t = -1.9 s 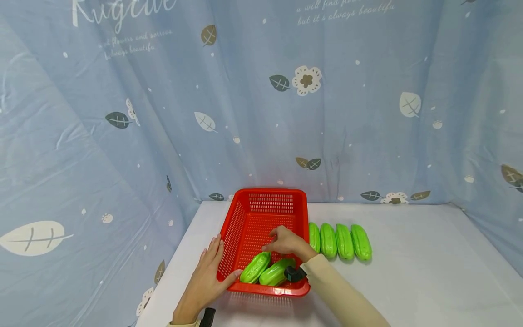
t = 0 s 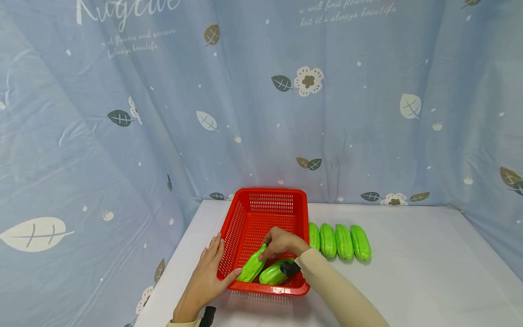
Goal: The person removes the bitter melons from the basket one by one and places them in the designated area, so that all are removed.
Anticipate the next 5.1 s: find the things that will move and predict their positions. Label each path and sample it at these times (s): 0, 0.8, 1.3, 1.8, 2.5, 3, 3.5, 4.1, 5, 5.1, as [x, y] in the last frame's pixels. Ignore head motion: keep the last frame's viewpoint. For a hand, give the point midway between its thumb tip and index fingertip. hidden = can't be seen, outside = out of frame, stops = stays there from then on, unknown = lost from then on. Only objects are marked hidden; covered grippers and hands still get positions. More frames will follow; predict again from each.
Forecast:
green bitter melon: [253, 265] [254, 258] [259, 253] [262, 246] [271, 238] [283, 234] [300, 234] [319, 232] [345, 230] [348, 229]
right hand: [260, 259] [258, 248] [263, 242] [265, 232] [272, 222] [284, 218] [300, 218] [320, 215] [348, 214] [351, 214]

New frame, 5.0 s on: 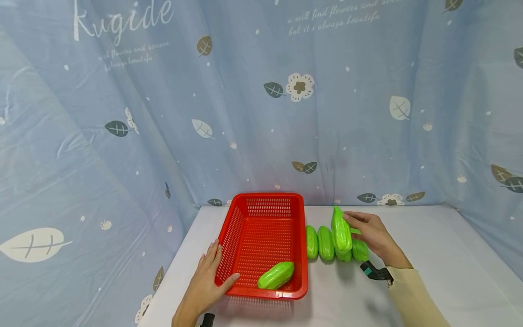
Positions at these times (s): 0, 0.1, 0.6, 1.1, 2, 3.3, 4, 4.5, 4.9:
green bitter melon: [341, 232] [343, 231] [359, 230] [369, 229] [377, 236] [375, 244] stops
right hand: [343, 215] [346, 215] [364, 216] [375, 218] [385, 224] [382, 231] stops

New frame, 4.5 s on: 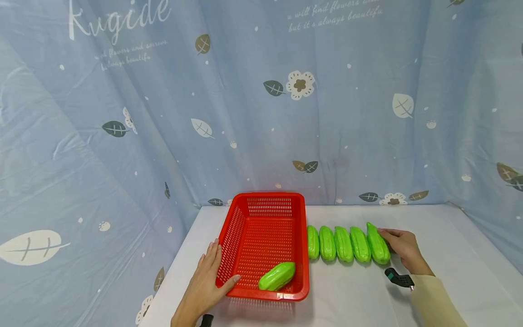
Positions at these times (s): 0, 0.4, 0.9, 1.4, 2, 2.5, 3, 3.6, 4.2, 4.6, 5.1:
right hand: [384, 231] [387, 230] [393, 221] [378, 210] [346, 202] [312, 204] [287, 211] [266, 231] [261, 250] [262, 268] [265, 282]

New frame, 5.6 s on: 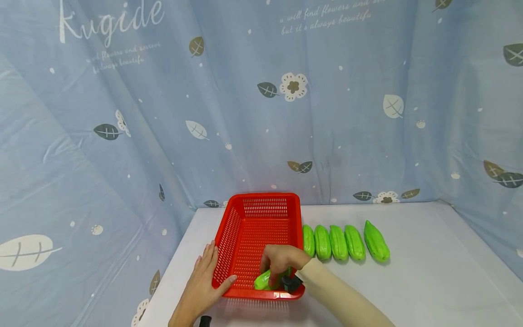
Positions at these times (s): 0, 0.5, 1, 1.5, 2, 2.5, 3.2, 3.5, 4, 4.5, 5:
green bitter melon: [269, 279] [268, 277] [264, 271] [262, 264] [262, 259] [267, 253] [278, 250] [286, 249] [304, 243] [331, 235] [356, 230]
right hand: [263, 284] [260, 278] [255, 269] [253, 260] [256, 253] [263, 245] [275, 240] [284, 239] [305, 233] [333, 225] [361, 220]

